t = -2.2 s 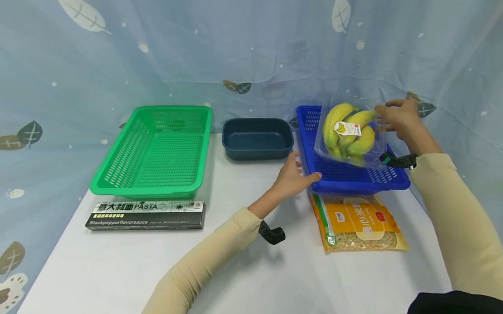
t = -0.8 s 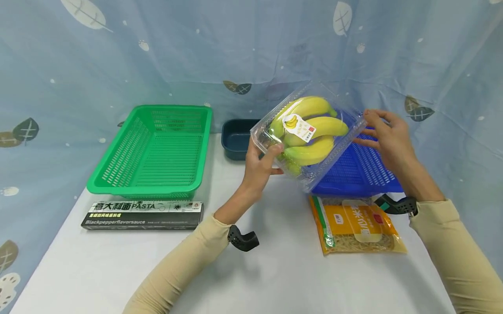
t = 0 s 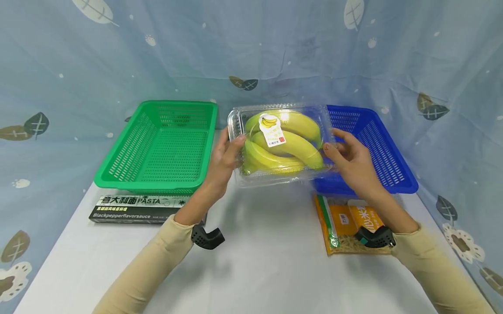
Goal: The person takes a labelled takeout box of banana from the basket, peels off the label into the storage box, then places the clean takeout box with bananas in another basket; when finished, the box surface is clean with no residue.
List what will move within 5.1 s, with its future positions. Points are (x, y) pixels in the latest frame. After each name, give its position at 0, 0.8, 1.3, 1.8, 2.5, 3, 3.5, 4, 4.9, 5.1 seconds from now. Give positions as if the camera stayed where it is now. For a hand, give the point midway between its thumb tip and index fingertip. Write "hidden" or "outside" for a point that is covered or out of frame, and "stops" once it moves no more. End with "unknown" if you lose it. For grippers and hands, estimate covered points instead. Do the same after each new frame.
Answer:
clear plastic box of bananas: (281, 143) (269, 183) (267, 184) stops
white banana label sticker: (272, 131) (258, 170) (258, 172) (256, 167) (256, 167) (256, 167) (257, 170) (256, 171) (258, 175) (261, 174)
left hand: (236, 129) (229, 166) stops
right hand: (329, 138) (312, 187) (306, 188) (303, 184) (296, 186) (260, 160) (248, 159) (250, 164) (262, 172) (265, 171)

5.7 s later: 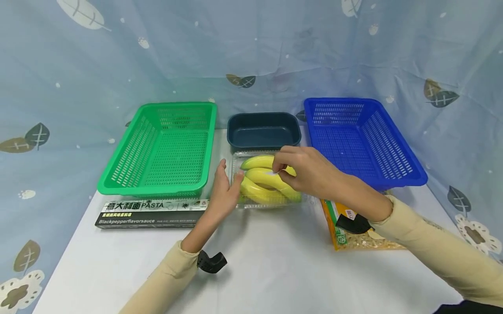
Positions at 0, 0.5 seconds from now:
right hand: (276, 175) (284, 154)

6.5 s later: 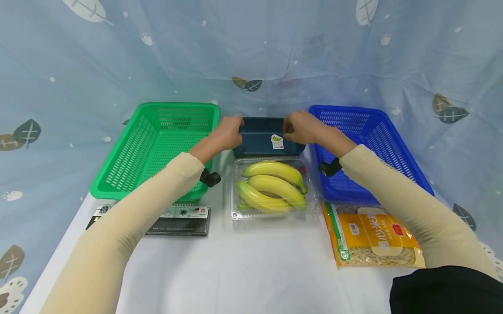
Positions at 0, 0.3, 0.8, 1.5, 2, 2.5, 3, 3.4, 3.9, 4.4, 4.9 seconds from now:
clear plastic box of bananas: (271, 188) (271, 188) (271, 188) (271, 188) (271, 188) (272, 187) (274, 193) (275, 197) (275, 202) (283, 194) (295, 182)
left hand: (240, 129) (240, 135) (239, 145) (236, 156) (233, 159) (234, 162) (236, 167) (235, 171) (233, 179) (238, 179) (248, 179)
right hand: (283, 135) (290, 139) (300, 153) (312, 190) (318, 204) (312, 193) (312, 199) (315, 205) (318, 209) (333, 195) (345, 172)

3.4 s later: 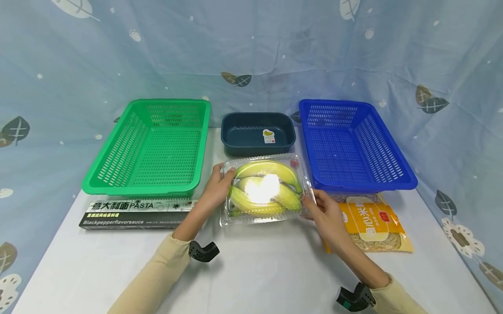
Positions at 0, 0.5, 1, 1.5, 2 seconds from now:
clear plastic box of bananas: (266, 189) (265, 193) (273, 185) (284, 173) (273, 159)
left hand: (227, 165) (224, 172) (229, 172) (238, 171) (229, 164)
right hand: (304, 195) (307, 198) (320, 184) (330, 161) (314, 131)

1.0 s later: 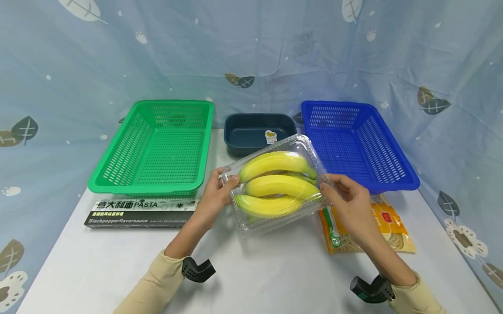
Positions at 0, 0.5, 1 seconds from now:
clear plastic box of bananas: (276, 185) (286, 173) (275, 158)
right hand: (323, 183) (332, 161) (317, 131)

